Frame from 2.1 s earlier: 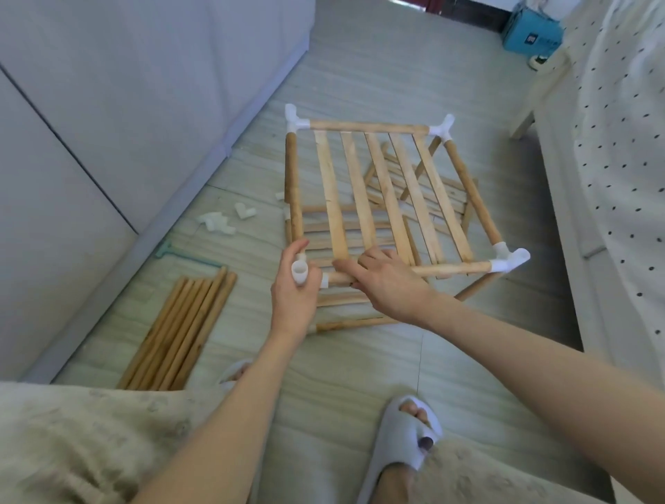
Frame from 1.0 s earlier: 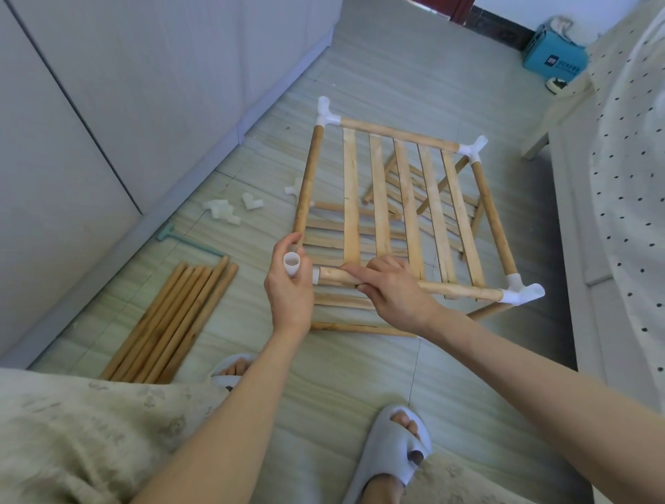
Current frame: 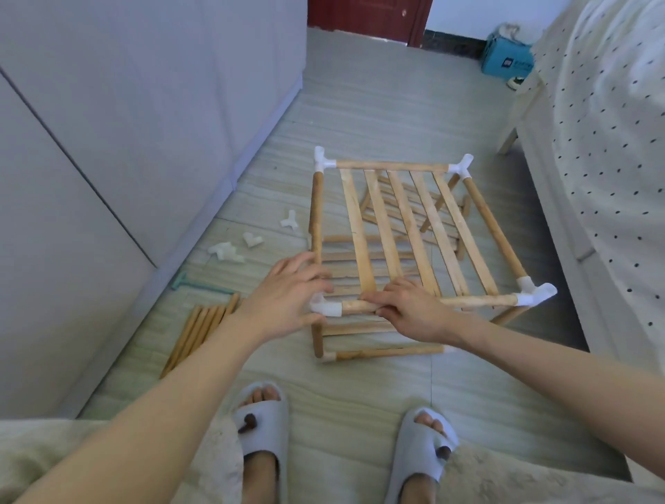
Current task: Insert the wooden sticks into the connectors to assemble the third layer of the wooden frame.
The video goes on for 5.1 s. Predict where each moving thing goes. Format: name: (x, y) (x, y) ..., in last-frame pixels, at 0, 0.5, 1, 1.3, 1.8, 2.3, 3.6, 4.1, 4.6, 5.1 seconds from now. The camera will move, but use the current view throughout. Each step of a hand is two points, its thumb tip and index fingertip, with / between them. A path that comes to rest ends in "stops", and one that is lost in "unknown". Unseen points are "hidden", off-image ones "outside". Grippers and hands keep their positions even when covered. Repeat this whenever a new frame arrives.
slatted wooden rack frame with white corner connectors: (407, 244) (411, 244) (415, 243) (418, 245) (431, 248) (428, 246) (411, 261) (412, 255) (410, 252) (412, 244)
left hand: (330, 316)/(335, 285) (352, 313)/(359, 292) (351, 316)/(355, 296) (351, 315)/(356, 298) (366, 312)/(370, 255) (359, 255)/(356, 273) (425, 325)/(408, 330) (414, 342)/(447, 297) (433, 348)/(453, 306) (449, 344)/(476, 295)
right hand: (373, 303)/(353, 291) (373, 308)/(358, 288) (376, 307)/(361, 293) (375, 308)/(361, 298) (379, 312)/(366, 288) (380, 306)/(379, 282) (474, 324)/(493, 290) (496, 301)/(495, 291) (495, 302)/(499, 289) (515, 313)/(491, 307)

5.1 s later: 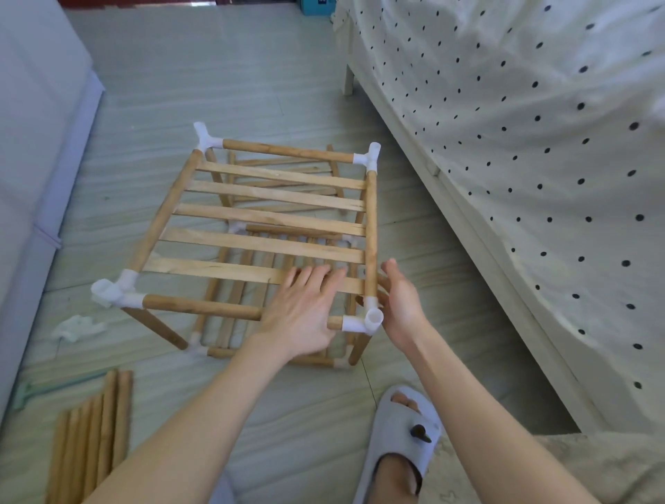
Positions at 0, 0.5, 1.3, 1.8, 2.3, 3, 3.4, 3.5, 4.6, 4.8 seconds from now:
slatted wooden rack frame with white corner connectors: (262, 237) (264, 240) (258, 240) (266, 237) (269, 231) (268, 230) (268, 228) (254, 236) (216, 266) (216, 263)
left hand: (339, 322)/(345, 261) (305, 314)/(294, 308) (330, 299)/(321, 287) (228, 313)/(222, 264) (205, 308)/(199, 265) (206, 299)/(215, 277) (223, 302)/(211, 277) (238, 313)/(220, 291) (255, 337)/(260, 327) (255, 336)/(263, 329)
right hand: (386, 261)/(368, 262) (366, 249)/(352, 274) (361, 232)/(362, 251) (286, 327)/(286, 261) (236, 311)/(249, 257) (317, 282)/(282, 238) (231, 320)/(247, 283) (254, 340)/(259, 293) (315, 244)/(312, 234) (313, 243)/(315, 223)

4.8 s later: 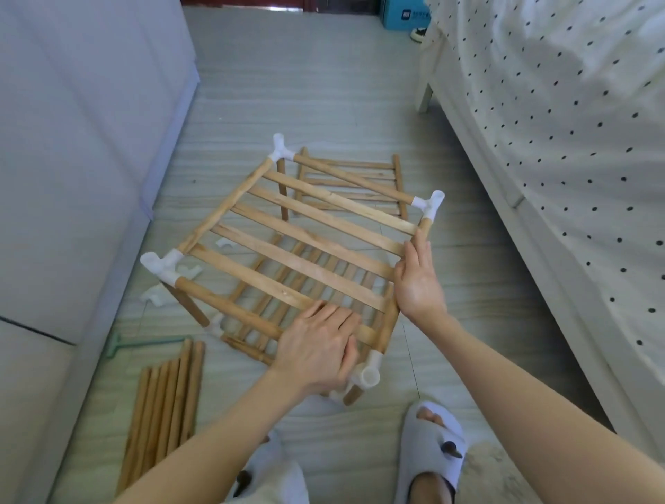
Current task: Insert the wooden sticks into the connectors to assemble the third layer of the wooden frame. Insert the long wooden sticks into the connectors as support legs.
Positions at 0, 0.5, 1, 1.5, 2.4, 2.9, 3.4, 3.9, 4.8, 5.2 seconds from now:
slatted wooden rack frame with white corner connectors: (301, 260) (323, 272) (346, 251) stops
bundle of wooden sticks: (154, 410) (154, 410) (154, 410) (154, 410) (144, 431) (110, 339) (250, 286) (316, 305) (329, 306) (312, 297)
round wooden stick: hidden hidden hidden hidden hidden hidden (326, 251) (576, 207) (540, 234) (549, 237)
left hand: (352, 336)/(352, 330) (260, 322)/(256, 284) (285, 357)/(296, 313) (151, 413)/(150, 361) (161, 418)/(139, 411) (150, 292)/(128, 291) (289, 202)/(258, 192) (338, 241)/(319, 220) (354, 243)/(343, 224) (347, 232)/(324, 197)
right hand: (404, 258)/(404, 239) (406, 262)/(419, 226) (338, 285)/(337, 261) (250, 289)/(254, 262) (249, 291)/(251, 264) (213, 292)/(225, 268) (341, 297)/(362, 301) (516, 248)/(514, 255) (488, 280)/(485, 281) (400, 338)/(375, 314)

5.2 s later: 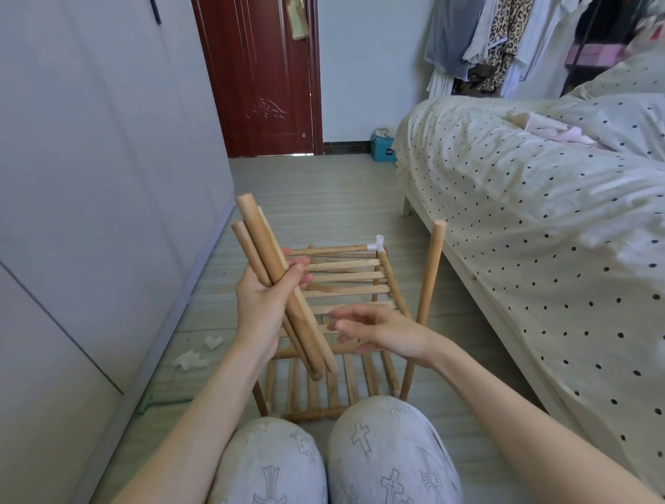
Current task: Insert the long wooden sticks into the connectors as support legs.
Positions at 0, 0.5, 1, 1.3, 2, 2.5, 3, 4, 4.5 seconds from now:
slatted wooden rack frame with white corner connectors: (335, 312) (335, 312) (335, 312) (335, 312) (332, 319) (356, 319) stops
bundle of wooden sticks: (283, 289) (178, 329) (123, 381) (122, 389) (190, 406) (258, 368) (283, 370) (232, 306) (245, 307)
round wooden stick: (430, 275) (430, 275) (430, 275) (430, 275) (445, 243) (420, 203) stops
round wooden stick: hidden (233, 321) (256, 273) (231, 292) (329, 324) (479, 290) stops
round wooden stick: hidden hidden hidden hidden hidden hidden hidden (231, 288) (250, 287)
left hand: (301, 264)/(291, 249) (204, 288)/(190, 285) (125, 340)/(126, 342) (123, 350)/(125, 351) (211, 362)/(212, 358) (291, 356)/(296, 343) (299, 366)/(302, 355) (245, 283)/(249, 281) (264, 288)/(270, 284)
right hand: (335, 324)/(326, 317) (247, 337)/(247, 330) (242, 309)/(242, 305) (231, 326)/(233, 322) (325, 369)/(317, 370) (451, 299)/(447, 312) (455, 290)/(457, 314) stops

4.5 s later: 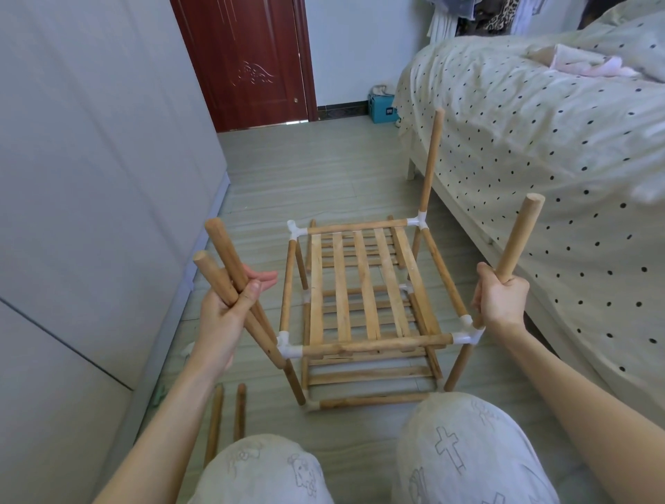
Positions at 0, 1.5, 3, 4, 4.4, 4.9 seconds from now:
bundle of wooden sticks: (239, 307) (241, 337) (266, 386) (306, 364) (322, 365) (212, 295)
round wooden stick: (431, 161) (431, 161) (396, 157) (332, 159) (276, 173) (276, 173)
round wooden stick: (507, 260) (505, 261) (517, 230) (463, 166) (419, 159) (419, 159)
round wooden stick: (244, 281) (255, 286) (310, 313) (490, 277) (506, 257) (506, 257)
left hand: (260, 280)/(266, 275) (275, 296)/(266, 301) (285, 388)/(313, 351) (326, 358)/(343, 315) (347, 344)/(354, 332) (204, 244)/(217, 281)
right hand: (480, 266)/(480, 288) (437, 335)/(435, 339) (346, 376)/(333, 358) (444, 298)/(451, 276) (484, 350)/(482, 368) (379, 355)/(380, 317)

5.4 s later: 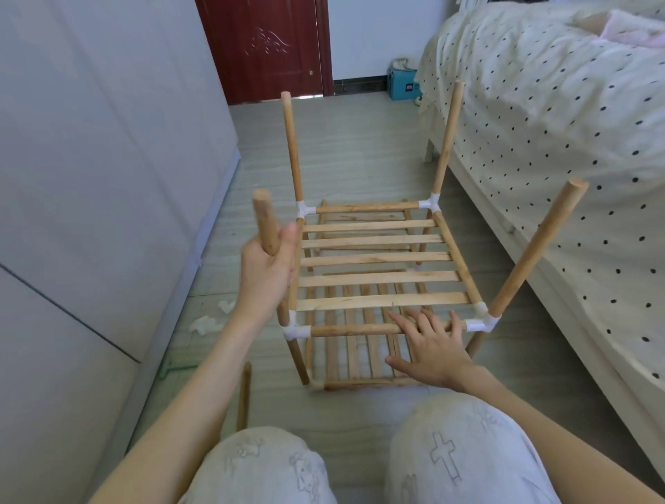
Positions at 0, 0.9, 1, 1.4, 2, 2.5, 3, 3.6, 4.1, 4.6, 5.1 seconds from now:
bundle of wooden sticks: (273, 260) (256, 273) (258, 270) (261, 268) (261, 273) (268, 257) (288, 223) stops
white plastic three-way connector: (213, 326) (213, 326) (213, 326) (213, 326) (213, 326) (213, 326) (213, 326) (213, 326) (213, 326) (225, 342) (194, 292)
left hand: (292, 223)/(289, 256) (263, 219)/(263, 261) (265, 225)/(264, 264) (280, 235)/(272, 269) (281, 236)/(277, 265) (292, 312)/(292, 307) (301, 285)/(304, 279) (250, 365)/(258, 360) (207, 364)/(199, 346) (221, 345)/(223, 336) (192, 297)/(192, 296)
right hand: (385, 351)/(391, 305) (384, 355)/(390, 313) (384, 354)/(391, 315) (386, 354)/(390, 315) (394, 344)/(391, 307) (389, 317)/(381, 292) (393, 286)/(388, 266) (283, 349)/(283, 334) (269, 357)/(266, 338) (270, 365)/(268, 344) (235, 314)/(238, 324)

